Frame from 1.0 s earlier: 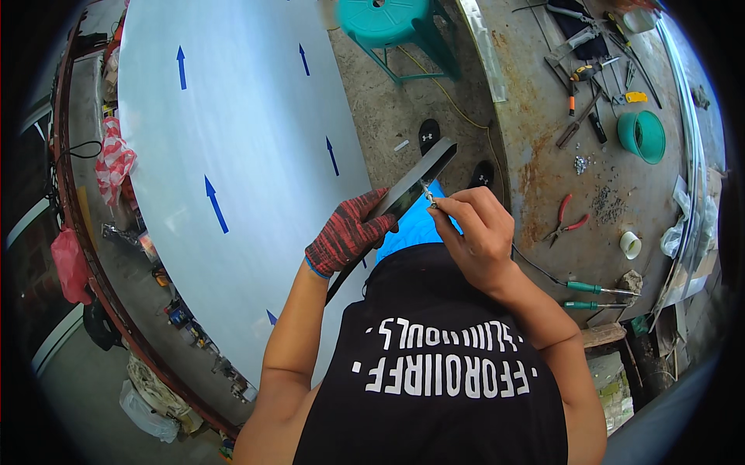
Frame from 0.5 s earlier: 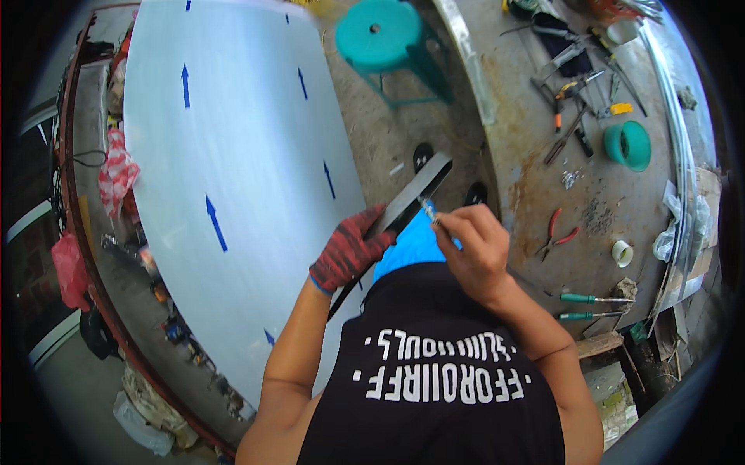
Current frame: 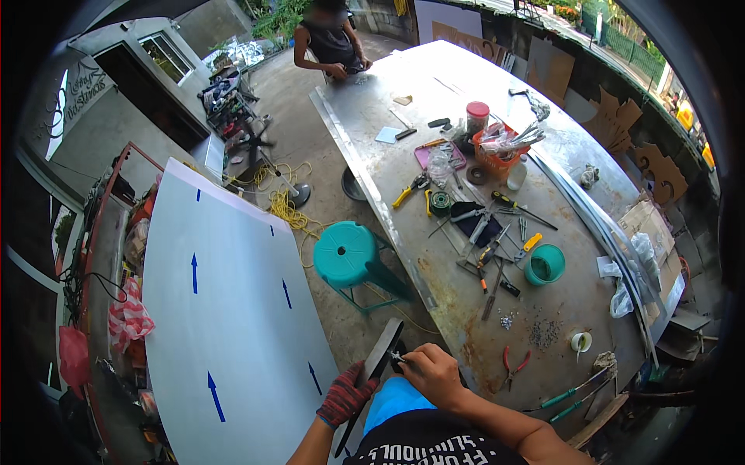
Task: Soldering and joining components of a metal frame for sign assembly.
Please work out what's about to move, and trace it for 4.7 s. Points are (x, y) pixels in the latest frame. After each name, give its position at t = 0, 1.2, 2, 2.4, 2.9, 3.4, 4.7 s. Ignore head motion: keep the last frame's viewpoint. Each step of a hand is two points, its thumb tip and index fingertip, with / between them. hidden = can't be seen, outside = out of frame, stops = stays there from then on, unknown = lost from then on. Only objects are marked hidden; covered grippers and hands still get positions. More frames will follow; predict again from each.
long metal frame piece: (375, 363) (389, 342) (379, 356) (378, 358) (374, 366) (372, 365) (369, 340)
small silver bolt: (397, 357) (418, 350) (404, 355) (401, 361) (389, 377) (396, 373) (394, 326)
left hand: (377, 381)/(362, 368) (398, 359)/(387, 347) (385, 373)/(373, 364) (382, 376)/(374, 369) (382, 388)/(382, 368) (379, 385)/(372, 369) (376, 359)/(362, 343)
right hand: (404, 367)/(409, 360) (427, 364)/(431, 356) (413, 363)/(418, 357) (409, 370)/(414, 361) (402, 372)/(406, 364) (399, 364)/(408, 358) (431, 351)/(433, 349)

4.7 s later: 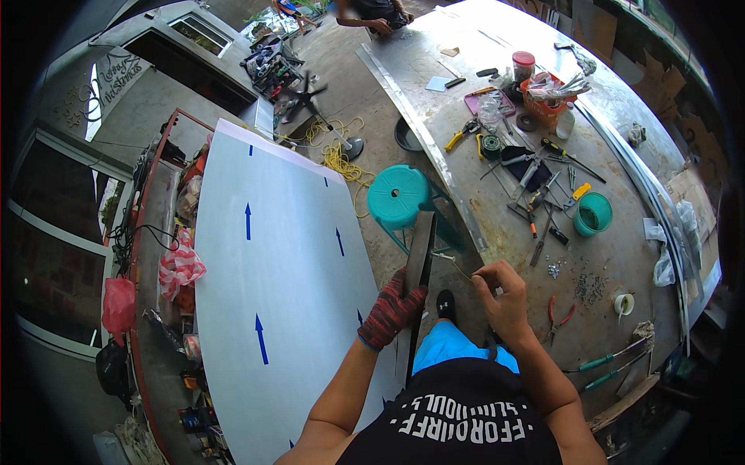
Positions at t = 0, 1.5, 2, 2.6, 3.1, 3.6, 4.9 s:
long metal frame piece: (418, 270) (432, 268) (413, 255) (417, 247) (421, 248) (431, 234) (435, 253)
small silver bolt: (443, 257) (467, 245) (434, 217) (419, 199) (419, 206) (433, 180) (469, 196)
left hand: (424, 288)/(412, 274) (431, 272)/(429, 258) (395, 230)/(417, 248) (383, 214)/(414, 217) (380, 203)/(407, 201) (410, 237)/(440, 233) (431, 242)/(429, 213)
right hand: (478, 279)/(481, 278) (481, 254)/(484, 246) (453, 300)/(460, 278) (443, 328)/(449, 316) (452, 330)/(457, 312) (448, 320)/(454, 311) (482, 318)/(487, 294)

